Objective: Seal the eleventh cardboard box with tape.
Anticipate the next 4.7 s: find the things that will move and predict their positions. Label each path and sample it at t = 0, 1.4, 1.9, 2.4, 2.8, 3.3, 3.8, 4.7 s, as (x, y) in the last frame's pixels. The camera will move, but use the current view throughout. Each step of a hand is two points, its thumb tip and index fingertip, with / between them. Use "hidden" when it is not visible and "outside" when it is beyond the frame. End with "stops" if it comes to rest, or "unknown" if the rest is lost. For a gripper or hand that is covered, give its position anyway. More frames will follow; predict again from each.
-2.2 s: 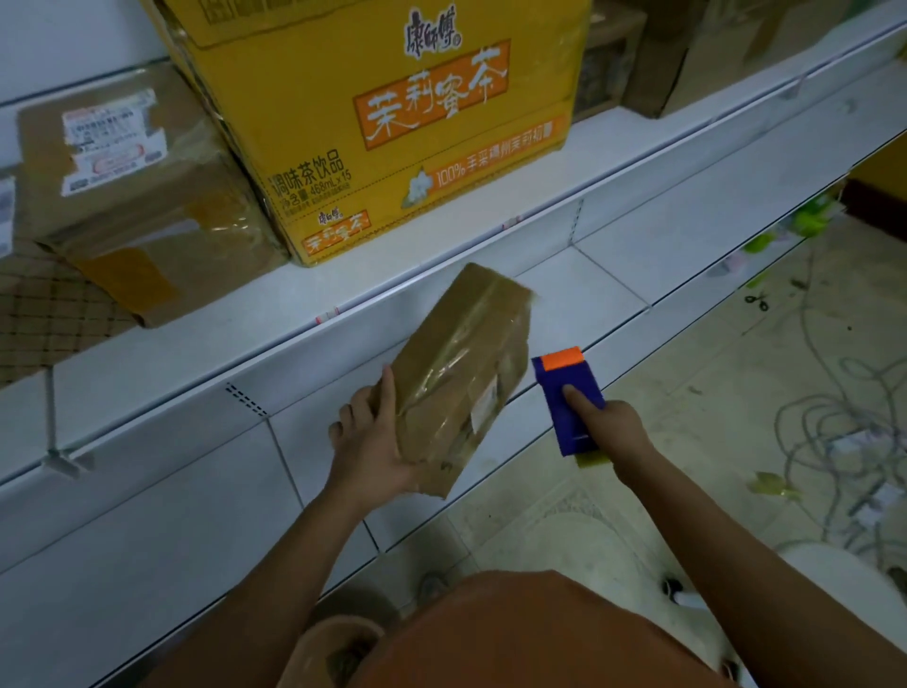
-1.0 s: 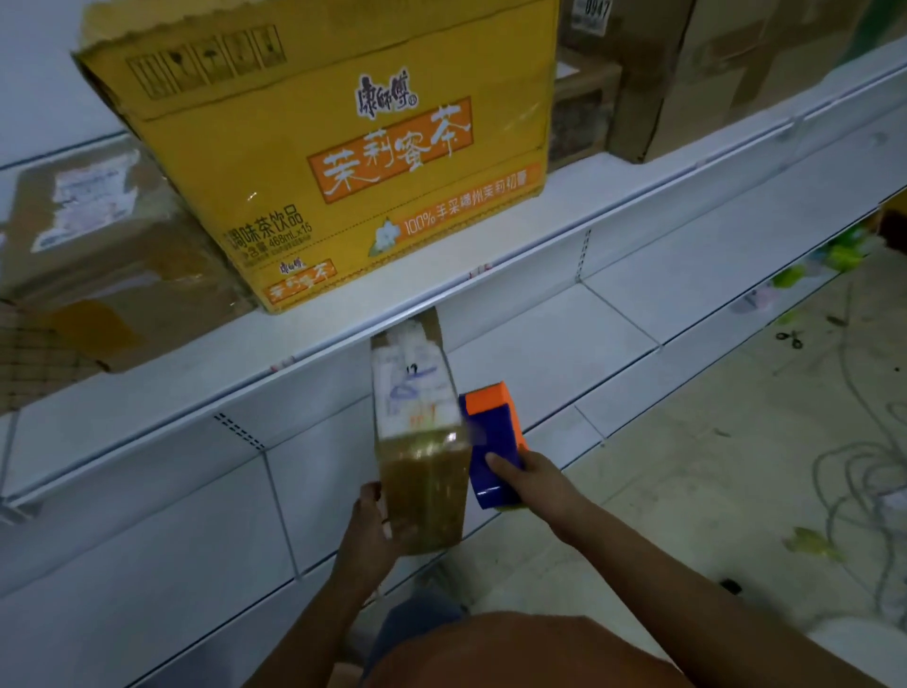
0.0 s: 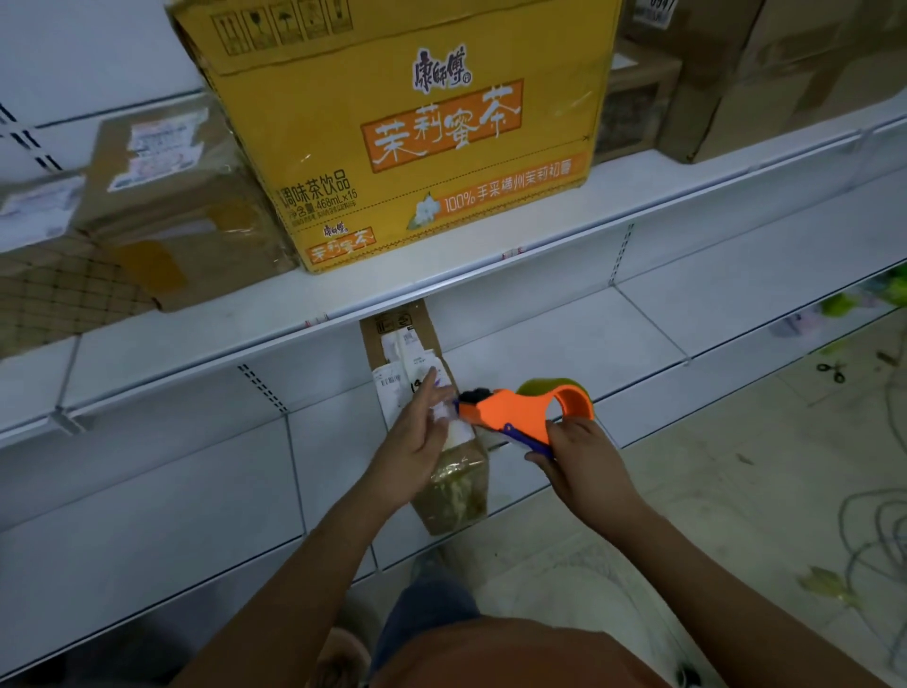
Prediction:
flat brown cardboard box with heater drawing: (422, 414) (410, 392) (404, 398) stops
blue and orange tape dispenser: (527, 416) (573, 407) (561, 413) (489, 465) (492, 429) (488, 405) (478, 402) (542, 418)
left hand: (445, 415)/(438, 370) (455, 405)/(435, 340) (504, 390)/(538, 359) (417, 440)/(431, 427) (327, 426)/(331, 410) (356, 427)/(356, 409) (330, 386)/(323, 352) (419, 424)/(418, 373)
right hand: (531, 452)/(551, 442) (564, 445)/(584, 452) (559, 450)/(580, 447) (509, 506)/(520, 478) (494, 446)/(526, 434) (473, 410)/(508, 409) (460, 406)/(497, 403) (520, 418)/(556, 420)

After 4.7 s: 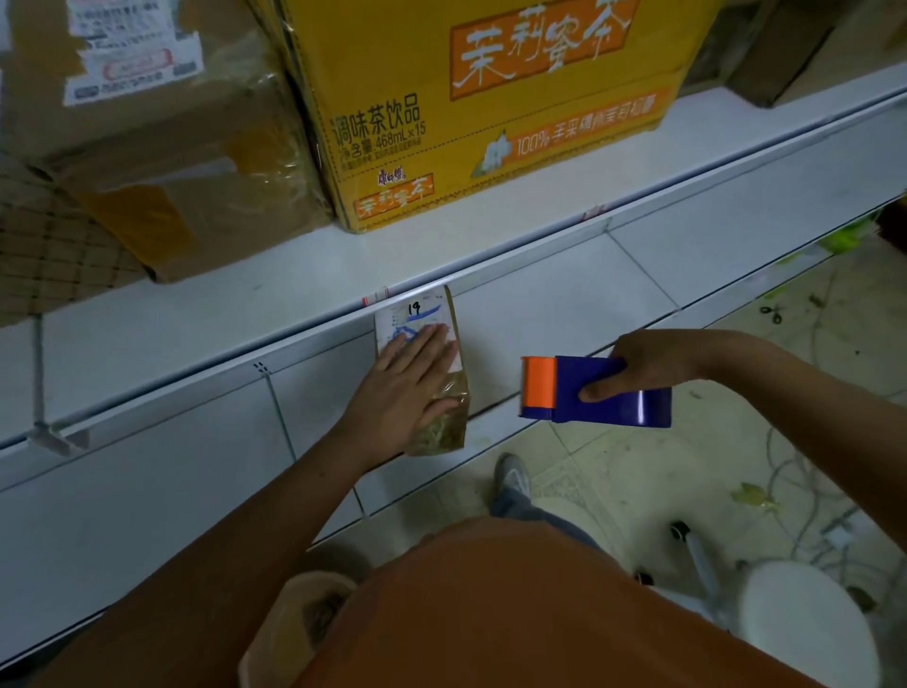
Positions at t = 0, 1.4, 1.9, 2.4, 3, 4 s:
blue and orange tape dispenser: (594, 390) (550, 377) (566, 379) (570, 399) (595, 395) (631, 403)
left hand: (451, 395)/(446, 339) (494, 383)/(486, 375) (512, 353)/(529, 304) (531, 385)/(555, 370) (579, 339)/(590, 335) (621, 331)/(624, 307)
right hand: (577, 393)/(602, 390) (546, 390)/(592, 406) (565, 427)/(589, 406) (574, 457)/(577, 418) (620, 423)/(621, 403) (652, 404)/(686, 426)

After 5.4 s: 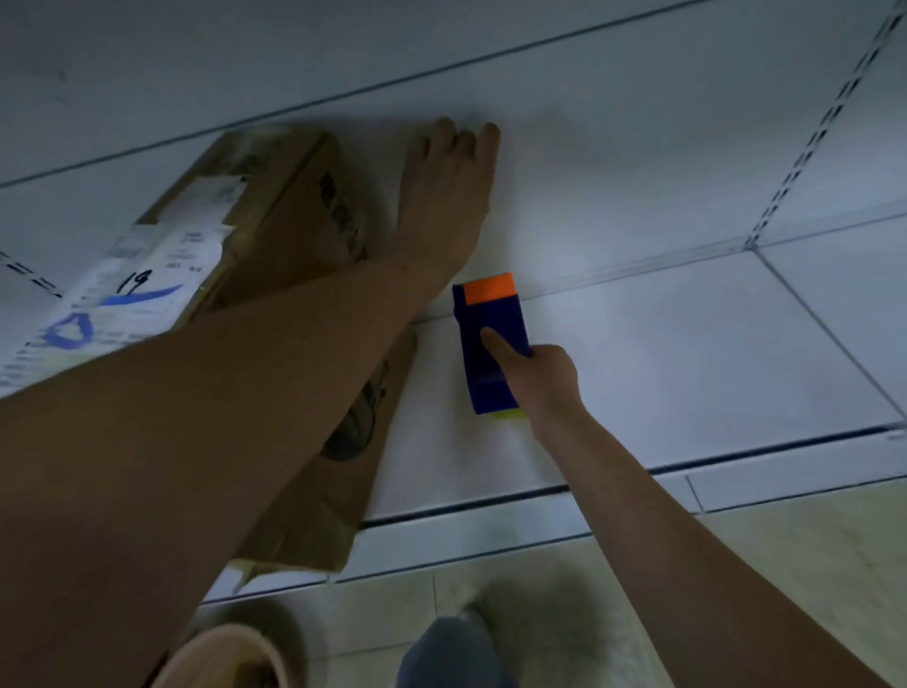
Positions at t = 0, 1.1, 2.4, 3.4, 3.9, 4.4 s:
flat brown cardboard box with heater drawing: (241, 312) (241, 312) (384, 375) (436, 507) outside hidden
blue and orange tape dispenser: (492, 345) (501, 317) (472, 292) stops
left hand: (457, 227)/(461, 169) (466, 270)/(492, 211) (70, 571)/(147, 524) outside unknown
right hand: (481, 332)/(496, 373) (502, 307)/(514, 338) (125, 332)/(333, 211) unknown

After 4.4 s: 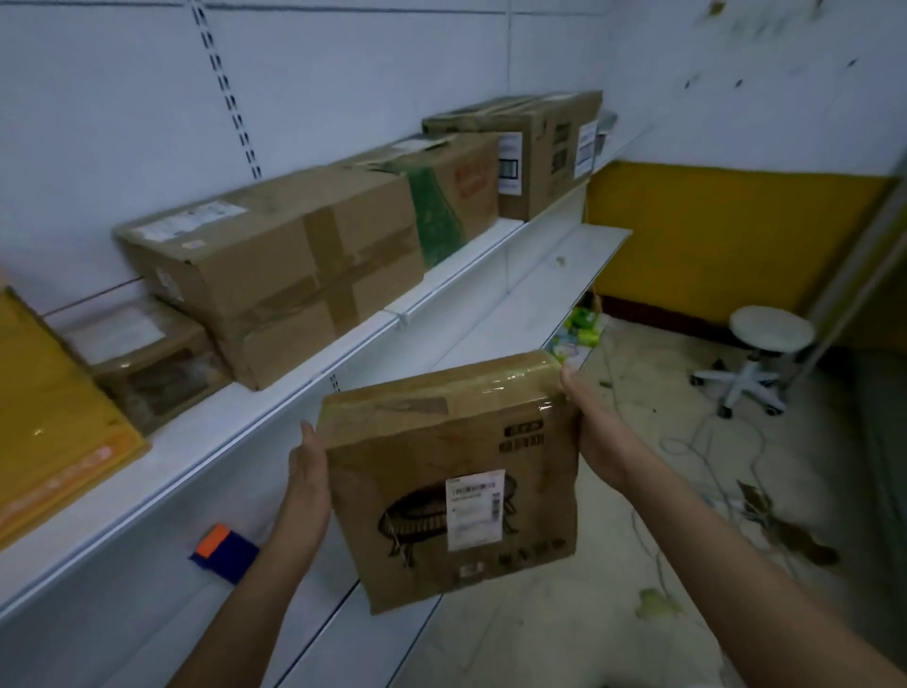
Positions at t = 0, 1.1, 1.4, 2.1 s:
flat brown cardboard box with heater drawing: (453, 479) (633, 308) (652, 284) (633, 249)
left hand: (306, 418)/(354, 433) (553, 222)/(560, 236) (587, 204)/(591, 227) (604, 222)/(606, 232)
right hand: (562, 366)/(538, 365) (700, 245)/(690, 280) (721, 227)/(703, 255) (683, 214)/(673, 229)

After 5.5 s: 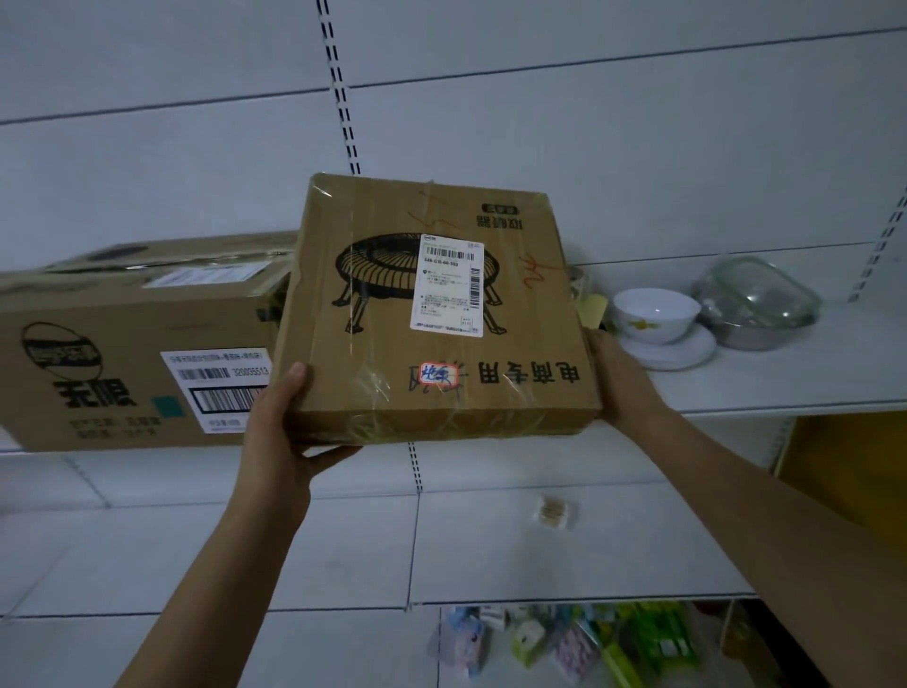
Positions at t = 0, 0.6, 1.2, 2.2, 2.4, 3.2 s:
flat brown cardboard box with heater drawing: (432, 309) (459, 362) (436, 365) (406, 352) (407, 363) (408, 353)
metal tray stacked with yellow boards and glass bowls: (585, 305) (598, 318) (590, 334) stops
left hand: (304, 370)/(298, 363) (329, 434)/(330, 432) (308, 413)/(301, 422) (288, 390)/(285, 408) (287, 392)/(283, 412) (329, 374)/(330, 396)
right hand: (565, 358)/(559, 336) (623, 365)/(603, 342) (623, 373)/(600, 349) (556, 380)/(550, 369) (590, 384)/(577, 369) (481, 378)/(504, 339)

